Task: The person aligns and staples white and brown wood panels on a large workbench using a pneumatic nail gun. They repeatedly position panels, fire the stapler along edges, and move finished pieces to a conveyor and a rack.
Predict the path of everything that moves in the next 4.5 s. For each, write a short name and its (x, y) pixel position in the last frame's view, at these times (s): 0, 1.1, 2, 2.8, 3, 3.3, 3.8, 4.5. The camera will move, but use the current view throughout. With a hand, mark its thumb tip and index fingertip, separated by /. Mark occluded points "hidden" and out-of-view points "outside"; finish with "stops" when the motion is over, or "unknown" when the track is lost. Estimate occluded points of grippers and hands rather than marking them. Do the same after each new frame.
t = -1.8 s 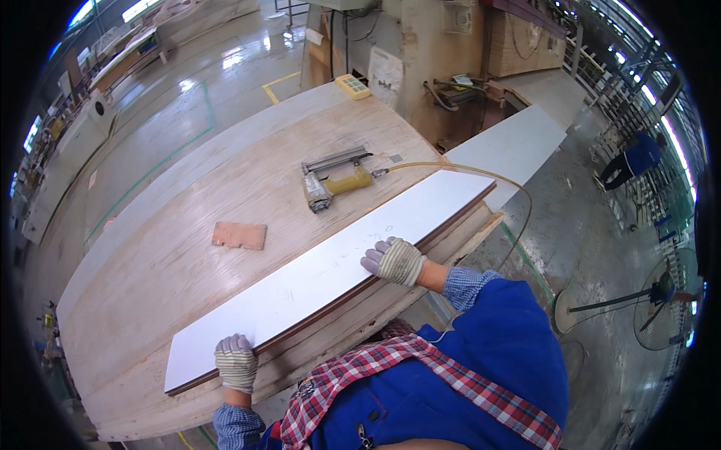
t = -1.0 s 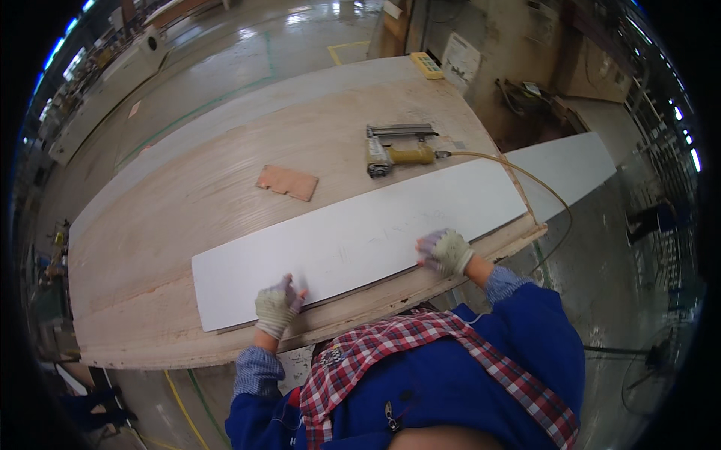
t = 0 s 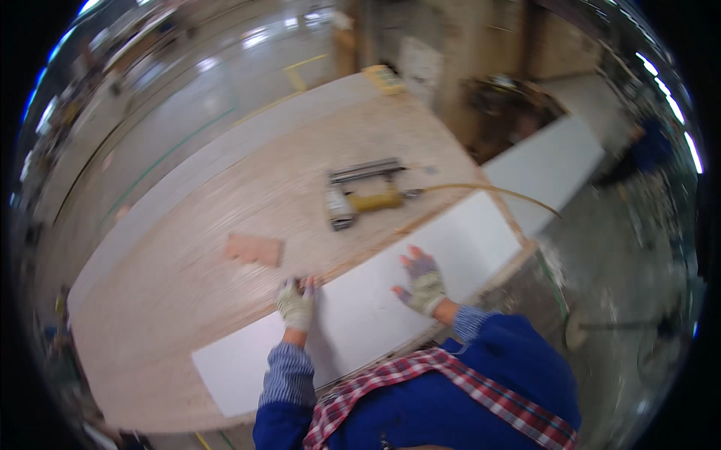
yellow pneumatic nail gun: (363, 195) (378, 198) (247, 379) (247, 371) (271, 362) (317, 344) (392, 307) (471, 254)
small notched wooden template: (254, 250) (241, 367) (251, 385) (277, 377) (299, 369) (341, 354) (405, 321) (478, 272)
left hand: (311, 281)/(300, 279) (262, 365)/(258, 364) (279, 388)/(267, 383) (271, 387)/(260, 383) (292, 383)/(276, 375) (330, 370)/(312, 364) (392, 341)/(373, 334) (465, 291)/(450, 288)
right hand: (396, 289)/(407, 255) (406, 205)/(402, 192) (266, 390)/(255, 373) (257, 381)/(260, 374) (284, 372)/(286, 362) (334, 354)/(333, 343) (417, 314)/(406, 304) (496, 258)/(481, 250)

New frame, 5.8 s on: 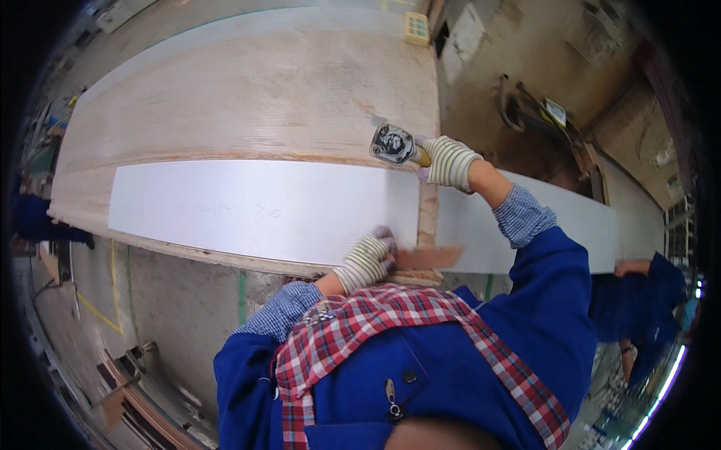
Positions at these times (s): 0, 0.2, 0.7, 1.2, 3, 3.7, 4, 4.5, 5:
short white and brown wood panel: (259, 211) (259, 211) (259, 211) (259, 211) (298, 198) (437, 185) (411, 198) (397, 168) hidden
yellow pneumatic nail gun: (408, 148) (382, 132) (374, 127) (378, 118) stops
small notched wooden template: (429, 258) (396, 245) (249, 158) (238, 118) stops
left hand: (388, 260)/(387, 252) (370, 252)/(366, 250) (259, 176)/(256, 178) (187, 173)/(185, 177) (85, 190)/(86, 203) (209, 193)/(204, 182) (247, 164)/(249, 170) (256, 143)/(243, 130) (186, 287)/(188, 282)
right hand: (422, 173)/(415, 146) (400, 150)/(388, 115) (410, 154)/(412, 132) (423, 244)/(436, 235) (216, 214)/(237, 184) (486, 195)/(506, 168) (517, 205)/(538, 186) (412, 194)/(427, 163) (404, 159)/(427, 141)

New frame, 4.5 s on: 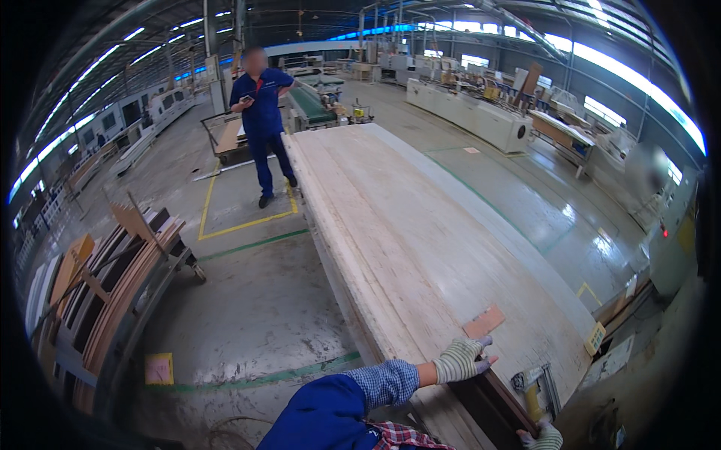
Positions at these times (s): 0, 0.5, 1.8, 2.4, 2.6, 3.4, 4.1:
left hand: (493, 359)/(487, 342) (334, 361)/(333, 358) (192, 302)/(191, 300) (186, 233)/(187, 235) (196, 225)/(198, 227) (186, 193)/(186, 196) (203, 109)/(207, 110)
right hand: (523, 431)/(539, 420) (528, 412)/(544, 409) (217, 198)/(217, 191) (164, 144)/(164, 135) (169, 139)/(167, 132) (189, 128)/(192, 124) (219, 124)/(221, 123)

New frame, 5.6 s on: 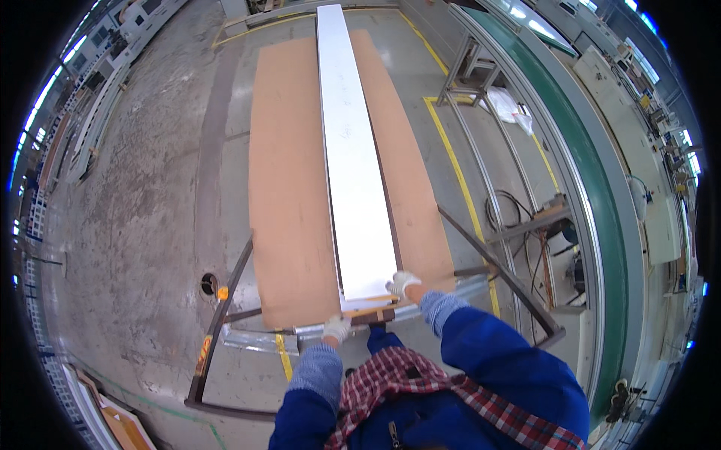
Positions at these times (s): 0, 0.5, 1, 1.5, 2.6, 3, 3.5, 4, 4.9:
long white and brown wood panel: (353, 152) (353, 161) (353, 156) (352, 139) (332, 250) (333, 256) (347, 277) (429, 285) (447, 299)
left hand: (347, 316)/(342, 318) (353, 296)/(342, 298) (350, 282)/(342, 295) (342, 323)/(338, 322) outside outside outside outside outside
right hand: (385, 284)/(395, 282) (385, 287)/(403, 281) (391, 275)/(402, 284) (407, 311)/(413, 314) (369, 447)/(373, 426) (369, 448)/(365, 427) outside/(360, 446) (445, 449)/(417, 448) outside/(477, 443)

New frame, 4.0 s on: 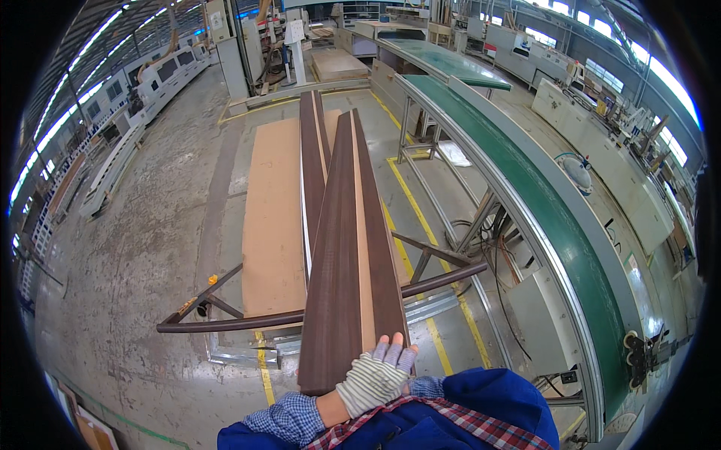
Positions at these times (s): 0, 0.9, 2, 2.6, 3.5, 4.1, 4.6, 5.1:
long white and brown wood panel: (349, 234) (375, 265) (364, 263) (381, 235) (438, 300) (560, 302) (557, 259) (565, 227)
left hand: (404, 367)/(412, 343) (350, 384)/(335, 372) (344, 428)/(334, 414) (332, 421)/(316, 403) (375, 417)/(372, 407) (547, 401)/(533, 409) (547, 268)/(522, 263) (554, 225)/(533, 221)
right hand: (362, 348)/(341, 361) (417, 376)/(412, 367) (400, 423)/(424, 408) (382, 422)/(408, 408) (438, 423)/(448, 409) (556, 410)/(545, 409) (589, 382)/(583, 390) (598, 335)/(591, 344)

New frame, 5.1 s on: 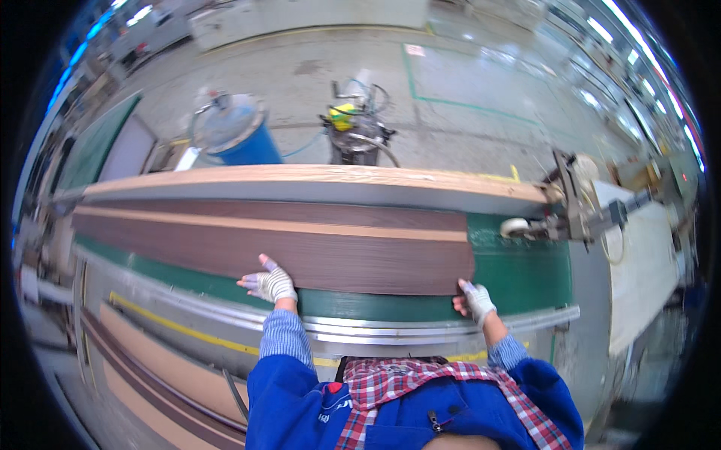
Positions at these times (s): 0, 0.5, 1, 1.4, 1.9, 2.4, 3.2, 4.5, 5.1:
long white and brown wood panel: (270, 245) (324, 232) (372, 221) hidden hidden hidden hidden hidden hidden
left hand: (260, 256)/(241, 278) (284, 255)/(263, 262) (329, 236)/(306, 236) (491, 289)/(490, 268) (557, 330)/(561, 319) (577, 390)/(573, 385) (569, 378)/(566, 374) (604, 368)/(602, 367) (611, 385)/(611, 381)
right hand: (460, 280)/(462, 288) (478, 279)/(485, 287) (468, 338)/(478, 330) (471, 401)/(474, 402) (495, 417)/(489, 418) (528, 433)/(518, 434) (582, 436)/(577, 438) unknown

